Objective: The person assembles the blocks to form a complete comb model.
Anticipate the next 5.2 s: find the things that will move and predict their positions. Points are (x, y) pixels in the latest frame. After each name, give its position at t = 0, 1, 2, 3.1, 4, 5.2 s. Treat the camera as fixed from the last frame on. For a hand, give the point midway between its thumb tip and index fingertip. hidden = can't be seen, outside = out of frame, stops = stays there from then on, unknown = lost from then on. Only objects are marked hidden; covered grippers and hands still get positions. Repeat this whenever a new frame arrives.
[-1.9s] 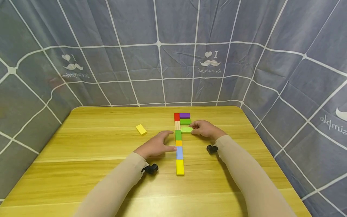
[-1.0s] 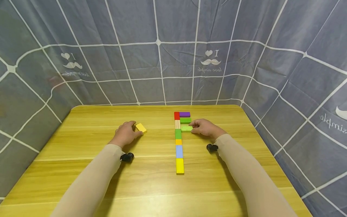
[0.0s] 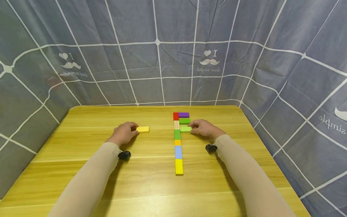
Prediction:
yellow wooden block: (143, 130) (143, 129) (151, 128) (177, 136) (187, 137) (188, 138)
left hand: (136, 129) (138, 130) (145, 129) (171, 136) (182, 137) (183, 139)

